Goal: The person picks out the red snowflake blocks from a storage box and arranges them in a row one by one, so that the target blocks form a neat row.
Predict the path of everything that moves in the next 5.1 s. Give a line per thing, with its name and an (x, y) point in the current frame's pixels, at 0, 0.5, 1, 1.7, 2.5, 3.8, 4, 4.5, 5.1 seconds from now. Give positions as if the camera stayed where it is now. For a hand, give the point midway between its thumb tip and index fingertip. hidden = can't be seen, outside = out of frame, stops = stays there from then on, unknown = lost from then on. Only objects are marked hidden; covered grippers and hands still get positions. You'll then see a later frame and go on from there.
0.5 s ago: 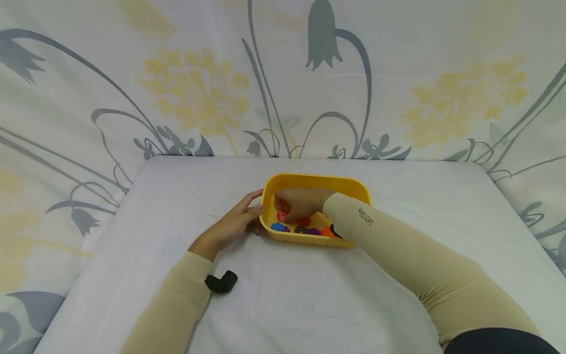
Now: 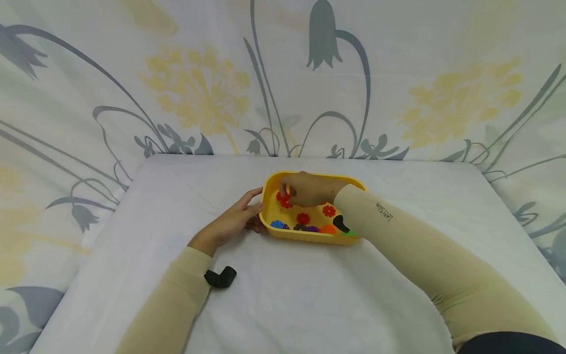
red snowflake block: (286, 202) (287, 198) (281, 241) (279, 281) stops
right hand: (288, 201) (289, 199) (286, 240) (282, 276) (283, 277) (287, 194) (284, 199) stops

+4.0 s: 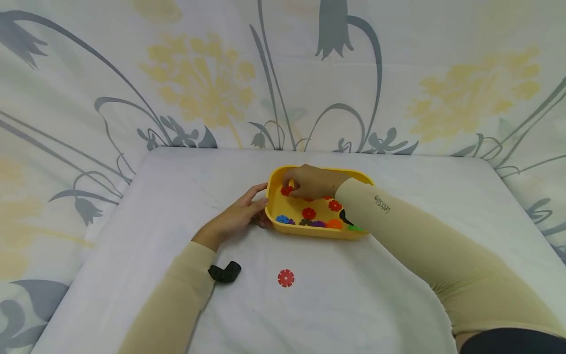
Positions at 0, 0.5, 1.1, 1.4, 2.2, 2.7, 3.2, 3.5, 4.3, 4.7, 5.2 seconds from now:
red snowflake block: (287, 190) (287, 188) (290, 188) (293, 188) (299, 185) (302, 177) (309, 193) (301, 237) (302, 275) stops
right hand: (289, 194) (287, 194) (292, 194) (294, 194) (301, 191) (303, 179) (308, 205) (304, 239) (302, 275) stops

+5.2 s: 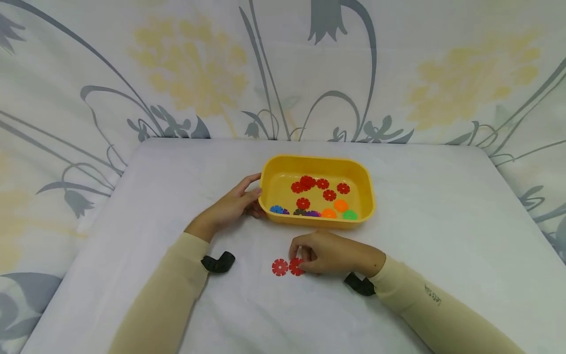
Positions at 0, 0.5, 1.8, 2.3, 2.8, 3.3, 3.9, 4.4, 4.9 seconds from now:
red snowflake block: (307, 181) (307, 181) (307, 181) (306, 180) (309, 180) (304, 169) (314, 178) (323, 205) (313, 243)
right hand: (298, 266) (297, 265) (305, 183) (307, 185) (308, 185) (305, 172) (316, 182) (326, 208) (316, 244)

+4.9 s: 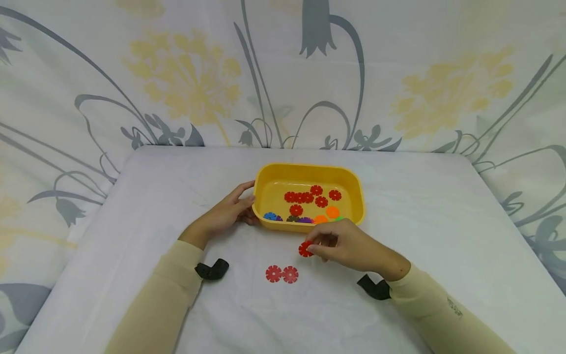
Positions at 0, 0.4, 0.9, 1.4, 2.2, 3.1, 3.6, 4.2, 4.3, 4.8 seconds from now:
red snowflake block: (306, 249) (305, 265) (306, 270) (307, 272) stops
right hand: (309, 250) (307, 265) (307, 270) (307, 267) (307, 270) (294, 185) (292, 196) stops

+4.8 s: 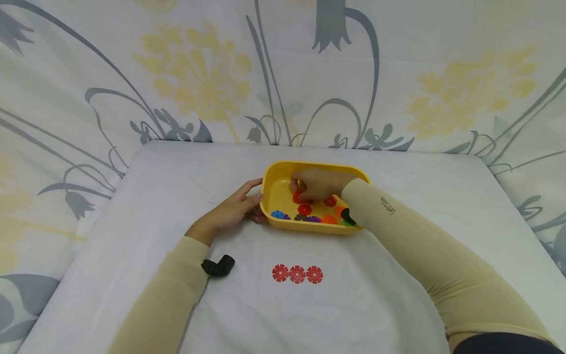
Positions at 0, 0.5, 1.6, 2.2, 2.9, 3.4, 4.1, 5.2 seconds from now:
red snowflake block: (298, 196) (311, 174) (337, 247) (331, 273) stops
right hand: (299, 198) (312, 176) (339, 246) (332, 269) (332, 273) (330, 269) (320, 202) (305, 208)

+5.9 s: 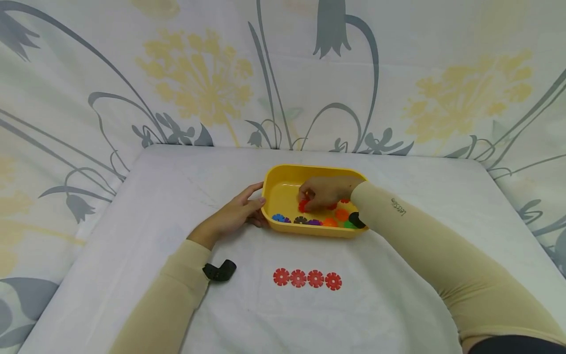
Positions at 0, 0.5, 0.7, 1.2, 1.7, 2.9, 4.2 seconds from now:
red snowflake block: (303, 206) (310, 182) (319, 174) (340, 216) (348, 263) (349, 281) (352, 283)
right hand: (307, 209) (312, 185) (321, 181) (343, 220) (350, 263) (350, 280) (319, 182)

